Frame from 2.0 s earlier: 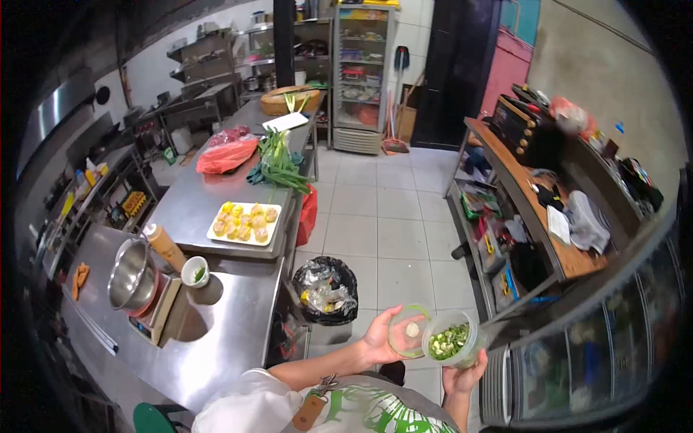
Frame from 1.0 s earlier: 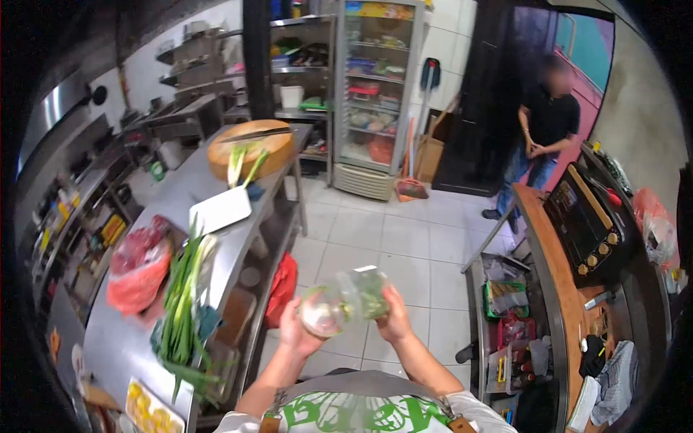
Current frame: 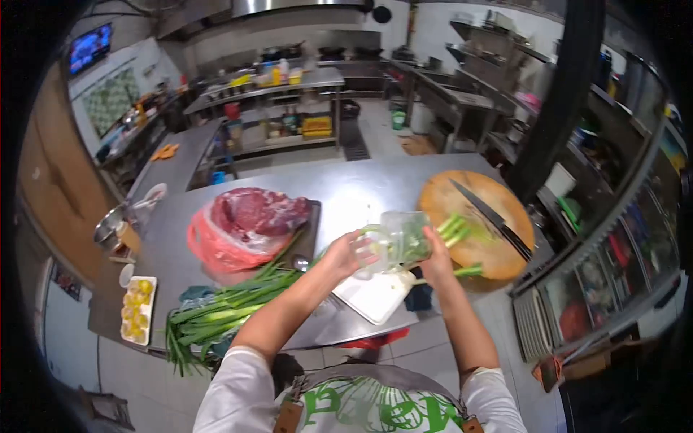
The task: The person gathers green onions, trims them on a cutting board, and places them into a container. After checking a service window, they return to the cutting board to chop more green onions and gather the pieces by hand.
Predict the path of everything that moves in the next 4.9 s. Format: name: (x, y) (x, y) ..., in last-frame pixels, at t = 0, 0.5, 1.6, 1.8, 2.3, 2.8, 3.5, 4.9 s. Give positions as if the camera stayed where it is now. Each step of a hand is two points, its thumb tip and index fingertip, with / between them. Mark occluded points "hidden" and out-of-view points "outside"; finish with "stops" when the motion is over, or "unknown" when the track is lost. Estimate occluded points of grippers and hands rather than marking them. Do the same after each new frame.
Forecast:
clear plastic container: (405, 237) (389, 208) (382, 210) (382, 206) (385, 208) (391, 202) (397, 165) (376, 183)
round translucent green lid: (371, 248) (385, 233) stops
left hand: (358, 228)/(369, 228) (371, 217)/(379, 215) (355, 208)/(370, 209) (355, 205)/(374, 208) (348, 203)/(365, 209) (354, 201)/(369, 207) (369, 208)/(369, 206) (380, 213)/(383, 210)
right hand: (428, 227)/(419, 222) (398, 191)/(394, 193) (379, 218)/(384, 193) (379, 214)/(384, 189) (382, 204)/(385, 187) (390, 189)/(393, 179) (413, 150)/(399, 162) (403, 224)/(388, 215)

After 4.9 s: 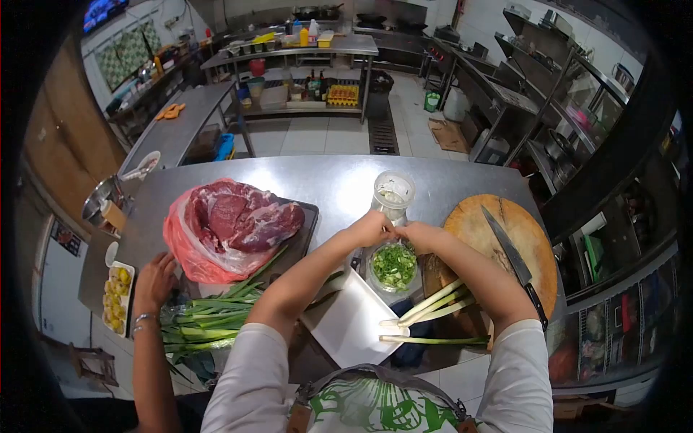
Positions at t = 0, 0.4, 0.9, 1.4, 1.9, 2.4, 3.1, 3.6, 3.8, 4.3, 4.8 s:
left hand: (389, 236)/(393, 232) (396, 247)/(401, 238) (376, 251)/(378, 242) (371, 243)/(371, 242) (381, 247)/(387, 244) (372, 241)/(378, 236) (372, 244)/(375, 244) (387, 256)/(393, 250) (389, 259)/(390, 253) (386, 284)/(383, 277) (368, 292)/(362, 287)
right hand: (415, 251)/(399, 235) (409, 243)/(406, 240) (409, 251)/(404, 248) (415, 244)/(412, 242) (410, 239)/(406, 234) (409, 242)/(408, 242) (410, 240)/(409, 237) (412, 260)/(408, 256) (418, 283)/(416, 282) (409, 284)/(408, 284) (409, 290)/(410, 290)

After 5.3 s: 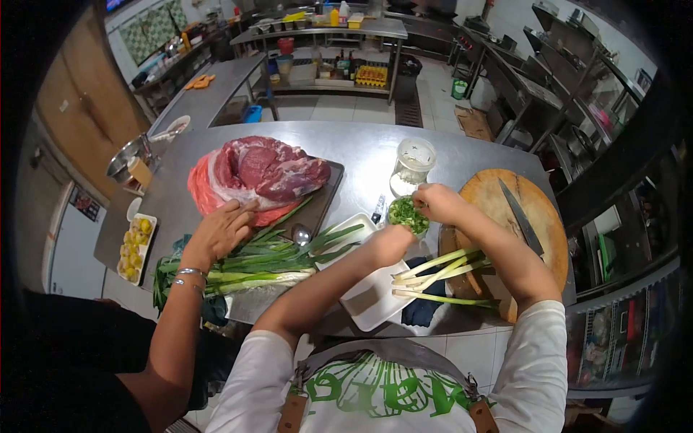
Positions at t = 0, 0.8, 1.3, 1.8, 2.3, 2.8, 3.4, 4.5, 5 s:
black-handled chef's knife: (527, 231) (527, 231) (527, 231) (533, 235) (561, 245) (543, 254) (558, 247) (545, 241) (550, 243)
bunch of trimmed pale green onion stalks: (437, 273) (437, 273) (437, 273) (443, 269) (480, 260) (478, 265) (469, 271) (419, 270) (419, 270)
bunch of dark green onion leaves: (271, 254) (271, 254) (271, 254) (271, 254) (271, 254) (271, 254) (271, 254) (255, 251) (263, 251)
left hand: (404, 245)/(411, 239) (410, 236)/(413, 235) (448, 229)/(443, 205) (452, 298)/(453, 259) (499, 275)/(491, 257) (513, 274)/(513, 245) (504, 262)/(502, 245) (243, 268)/(217, 235) (237, 258)/(235, 234)
right hand: (424, 207)/(419, 201) (553, 298)/(558, 291) (540, 317)/(543, 316) (539, 276)/(545, 256) (560, 270)/(557, 258) (550, 298)/(552, 281) (561, 280)/(562, 265) (548, 267)/(547, 254) (554, 265)/(553, 255)

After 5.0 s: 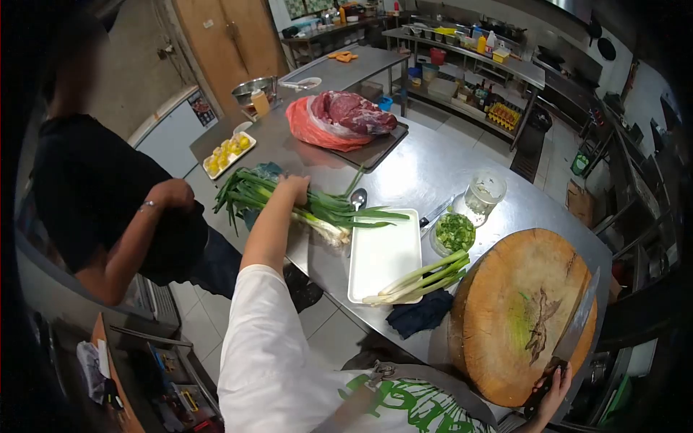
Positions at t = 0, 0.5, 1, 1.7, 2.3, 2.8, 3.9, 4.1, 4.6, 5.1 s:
black-handled chef's knife: (571, 338) (570, 337) (580, 334) (611, 378) (611, 378) (611, 378) (611, 378) (611, 378) (593, 374) (575, 333)
bunch of dark green onion leaves: (325, 207) (337, 198) (427, 143) (581, 333) (515, 302) (511, 286) (517, 318) (520, 326) (521, 330) (514, 328)
left hand: (299, 196)/(308, 179) (314, 199)/(319, 189) (381, 163)/(395, 141) (596, 336)/(633, 292) (557, 292)/(556, 303) (563, 264)/(557, 268) (520, 342)/(544, 317) (514, 338)/(532, 316) (521, 338)/(535, 316) (520, 338)/(531, 320)
right hand: (561, 365)/(567, 355) (561, 363)/(568, 353) (566, 370)/(579, 355) (570, 347)/(575, 333) (508, 372)/(531, 351) (542, 372)/(568, 350) (525, 334)/(529, 324) (546, 344)/(562, 320) (573, 377)/(601, 360) (531, 382)/(544, 374)

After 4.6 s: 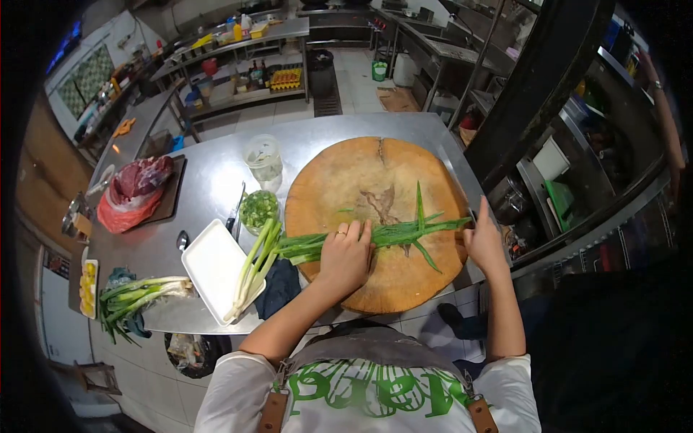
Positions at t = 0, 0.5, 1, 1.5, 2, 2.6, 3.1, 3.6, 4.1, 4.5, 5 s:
black-handled chef's knife: (471, 216) (386, 207) (373, 195) (432, 168) (420, 167) stops
bunch of dark green onion leaves: (377, 236) (368, 238) (339, 248) (340, 247) (342, 248) (342, 259) (344, 268) (343, 257) (350, 261) (347, 261) (316, 281)
left hand: (372, 244)/(367, 218) (372, 245)/(370, 224) (372, 255)/(373, 233) (379, 250)/(369, 214) (388, 254)/(366, 221) (327, 269)/(340, 239) (342, 246)/(344, 226) (356, 273)/(336, 245) (353, 266)/(341, 250) (355, 265)/(343, 248) (283, 265)/(273, 251)
right hand: (471, 230)/(486, 196) (414, 271)/(422, 255) (396, 235)/(403, 224) (452, 180)/(454, 168) (417, 233)/(408, 199) (406, 224)/(402, 214) (360, 274)/(340, 260) (354, 271)/(342, 237) (353, 202)/(354, 200) (364, 195)/(361, 192) (354, 197)/(353, 194)

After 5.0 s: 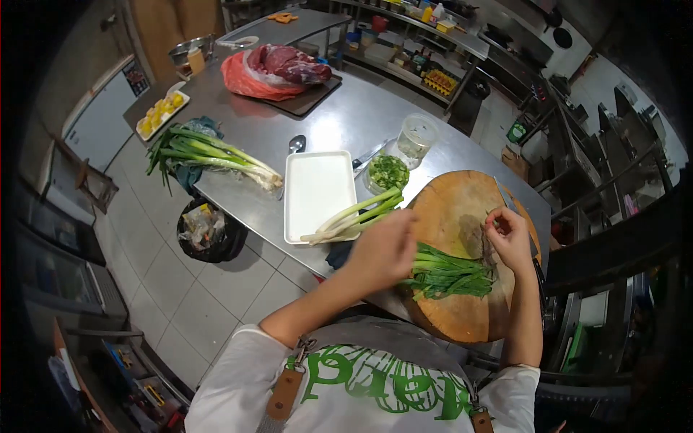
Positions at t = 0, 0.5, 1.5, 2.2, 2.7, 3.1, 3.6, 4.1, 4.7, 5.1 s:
bunch of dark green onion leaves: (442, 273) (442, 273) (442, 273) (452, 267) (453, 267) (457, 270) (470, 263) (476, 251) (485, 260) (477, 261)
left hand: (416, 236)/(414, 220) (344, 248)/(355, 249) (160, 205)/(161, 206) (451, 285)/(465, 259) (456, 285)/(467, 264) (448, 284)/(467, 265) (452, 271)/(460, 255) (473, 248)/(477, 248) (496, 272)/(498, 245) (468, 268)/(481, 237)
right hand: (488, 227)/(488, 224) (375, 272)/(368, 269) (436, 250)/(431, 215) (461, 287)/(473, 264) (465, 285)/(475, 264) (489, 295)/(502, 267) (479, 273)/(482, 270) (483, 260)/(492, 246) (455, 271)/(485, 249) (477, 283)/(508, 246)

